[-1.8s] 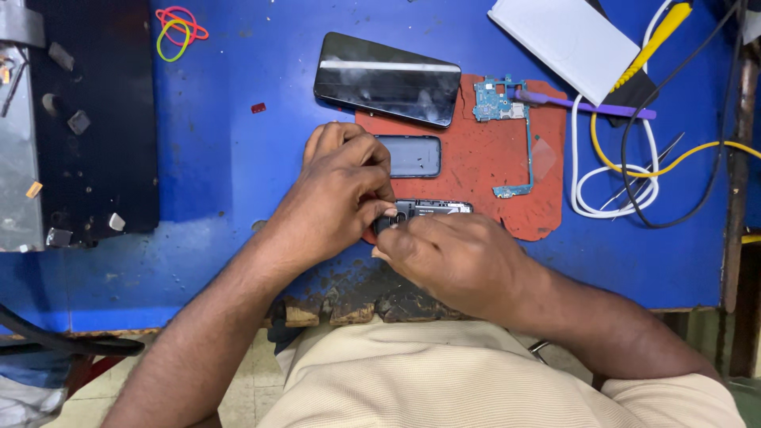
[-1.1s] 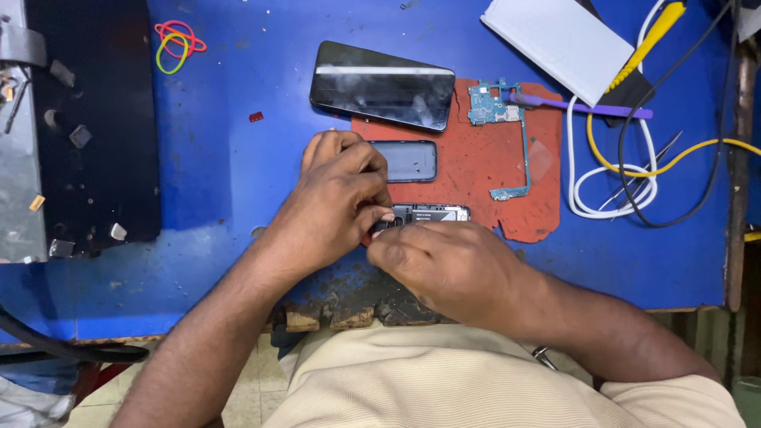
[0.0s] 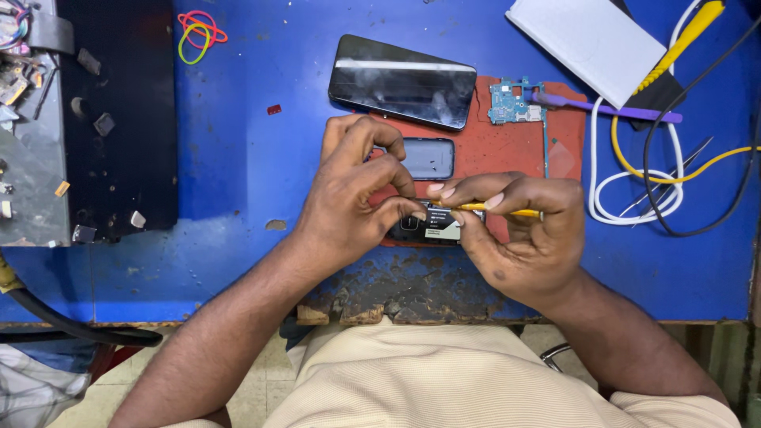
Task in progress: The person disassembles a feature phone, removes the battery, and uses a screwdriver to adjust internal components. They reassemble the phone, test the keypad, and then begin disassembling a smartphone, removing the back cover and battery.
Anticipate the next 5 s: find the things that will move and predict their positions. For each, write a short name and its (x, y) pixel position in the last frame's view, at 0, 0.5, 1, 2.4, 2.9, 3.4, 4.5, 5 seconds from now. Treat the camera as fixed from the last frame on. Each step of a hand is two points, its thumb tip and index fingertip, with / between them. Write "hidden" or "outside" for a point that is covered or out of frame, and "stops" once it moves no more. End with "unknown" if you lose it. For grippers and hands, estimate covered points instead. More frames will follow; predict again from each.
gold precision screwdriver: (487, 208) (473, 210) (468, 199) hidden hidden hidden (519, 193) (566, 183)
left hand: (425, 213)/(403, 193) (418, 208)/(403, 195) (386, 210)/(386, 185) (375, 245)/(389, 242) (374, 247)/(388, 243) (366, 246)/(379, 244) (328, 259)/(332, 243) (302, 245)/(304, 247)
right hand: (461, 216)/(499, 194) (446, 212)/(496, 196) (453, 205)/(479, 185) (400, 220)/(405, 198) (407, 225)/(399, 207) (398, 231)/(387, 215) (489, 190)/(530, 163) (530, 179)/(581, 161)

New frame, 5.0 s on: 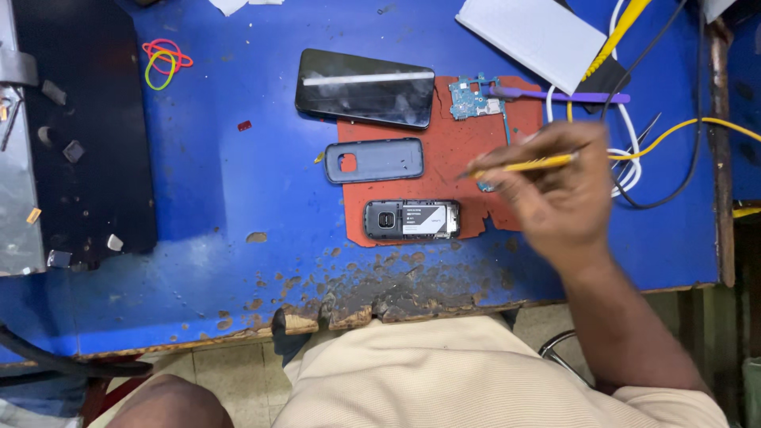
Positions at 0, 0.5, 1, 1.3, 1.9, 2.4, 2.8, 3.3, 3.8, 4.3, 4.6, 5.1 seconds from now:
gold precision screwdriver: (523, 165) (478, 128) (465, 137) (452, 145) (492, 148) (494, 152) (489, 159) (486, 160) (480, 162) (481, 159) (482, 159) (516, 174)
left hand: (268, 255)/(272, 257) (287, 156)/(291, 176) (304, 73)/(296, 78) (309, 111)/(332, 100) (419, 176)/(409, 163) (415, 176)/(410, 164) (417, 176)/(409, 164) (414, 176)/(408, 164) (412, 174)/(410, 162) (413, 176)/(408, 164) (414, 178)/(405, 168) (422, 236)/(417, 167)
right hand: (490, 166)/(534, 142) (469, 141)/(495, 111) (456, 152)/(478, 121) (445, 160)/(461, 127) (470, 161)/(520, 133) (475, 164)/(521, 136) (468, 171)/(511, 143) (463, 170)/(503, 146) (457, 169)/(501, 147) (463, 170)/(498, 145) (464, 172)/(502, 144) (497, 181)/(529, 160)

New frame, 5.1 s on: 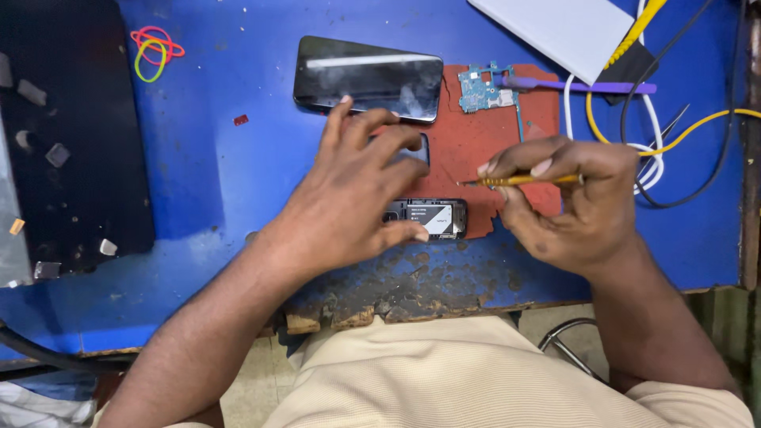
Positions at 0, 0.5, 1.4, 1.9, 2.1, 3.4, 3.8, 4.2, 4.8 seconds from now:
gold precision screwdriver: (523, 180) (498, 218) (469, 227) (468, 225) (466, 230) hidden (472, 228) (538, 148) (473, 141)
left hand: (423, 241)/(419, 169) (415, 242)/(410, 188) (412, 240)/(409, 185) (414, 241)/(408, 190) (416, 242)/(410, 190) (416, 242)/(410, 191) (420, 241)/(414, 192) (376, 150)/(373, 130) (360, 134)/(357, 128)
right hand: (503, 186)/(538, 166) (493, 220)/(526, 213) (463, 243)/(491, 227) (462, 238)/(484, 218) (463, 248)/(477, 234) (464, 253)/(467, 234) (462, 241)/(477, 221) (510, 158)/(550, 128) (452, 152)/(482, 120)

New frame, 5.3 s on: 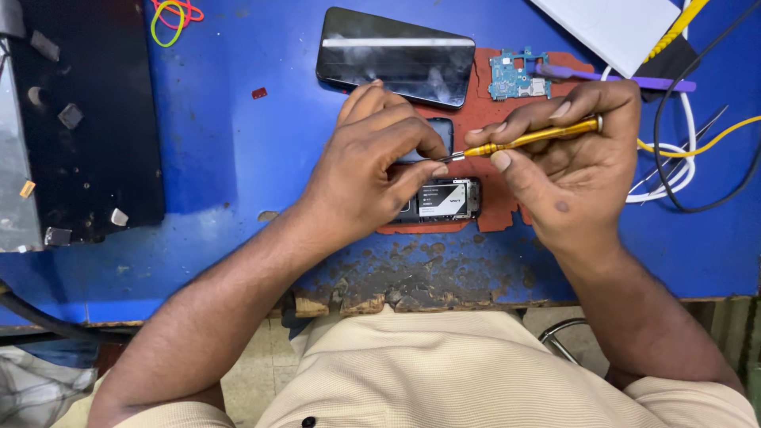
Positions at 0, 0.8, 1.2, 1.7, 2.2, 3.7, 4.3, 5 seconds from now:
gold precision screwdriver: (528, 138) (515, 164) (524, 170) hidden hidden hidden hidden (531, 127)
left hand: (443, 171)/(428, 156) (436, 169)/(425, 154) (438, 208)/(445, 157) (393, 162)/(406, 148) (384, 147)/(401, 143) (409, 202)/(424, 147) (409, 202)/(422, 145) (377, 178)/(377, 107)
right hand: (502, 148)/(564, 119) (489, 167)/(542, 145) (501, 177)/(553, 153) (478, 240)/(496, 232) (465, 241)/(479, 234) (450, 241)/(441, 214) (456, 257)/(428, 227) (538, 129)/(544, 128)

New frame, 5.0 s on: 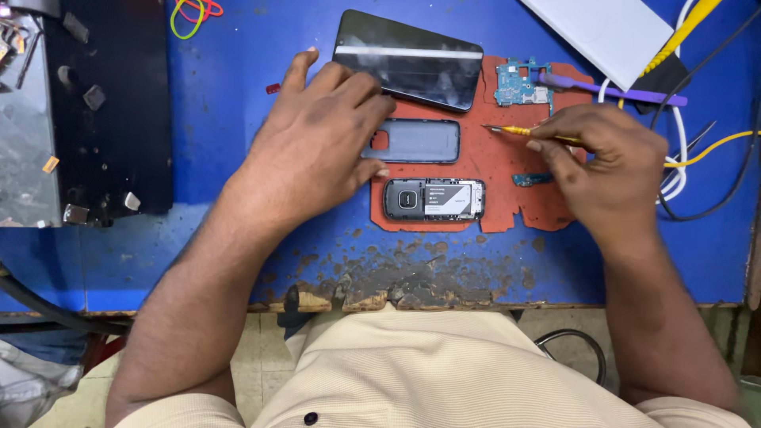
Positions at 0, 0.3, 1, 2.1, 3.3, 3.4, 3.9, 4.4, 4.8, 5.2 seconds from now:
black feature phone: (434, 200) (434, 200) (437, 196) (439, 172) (441, 188) (444, 187) (427, 183) (438, 183) stops
dark blue phone back cover: (408, 140) (411, 140) (436, 193) (438, 171) (441, 181) (444, 177) hidden hidden hidden hidden
left hand: (382, 177)/(387, 107) (379, 172)/(380, 114) (360, 149)/(397, 132) (410, 208)/(422, 163) (411, 190)/(414, 168) (419, 194)/(419, 170) (402, 192)/(399, 144) (396, 175)/(409, 132) (401, 176)/(413, 132) (396, 171)/(410, 127)
right hand: (538, 137)/(545, 135) (525, 140)/(534, 137) (463, 228)/(452, 199) (453, 196)/(452, 160) (478, 199)/(488, 168) (483, 192)/(489, 164) (462, 204)/(463, 159) (433, 221)/(427, 173) (428, 209)/(427, 179) (426, 240)/(423, 171)

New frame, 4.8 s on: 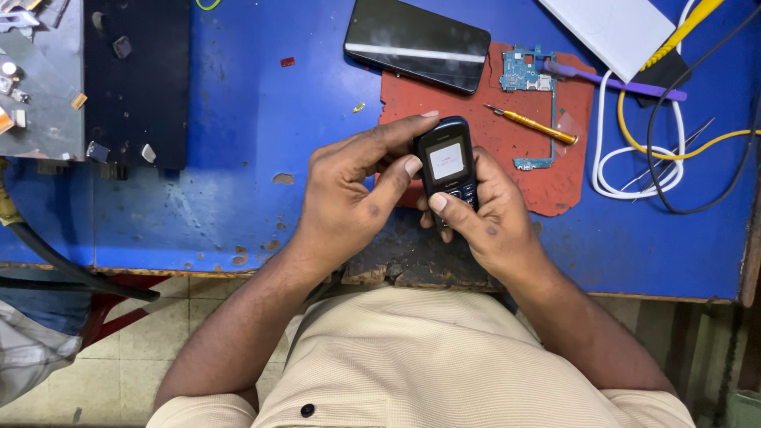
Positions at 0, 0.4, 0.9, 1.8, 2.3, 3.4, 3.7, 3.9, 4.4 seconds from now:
right hand: (435, 196)/(434, 167) (432, 227)/(432, 159) (436, 226)/(431, 159) (449, 213)/(432, 157) (449, 208)/(437, 163) (456, 212)/(429, 165) (443, 222)/(434, 168) (447, 222)/(436, 167) (454, 216)/(426, 171)

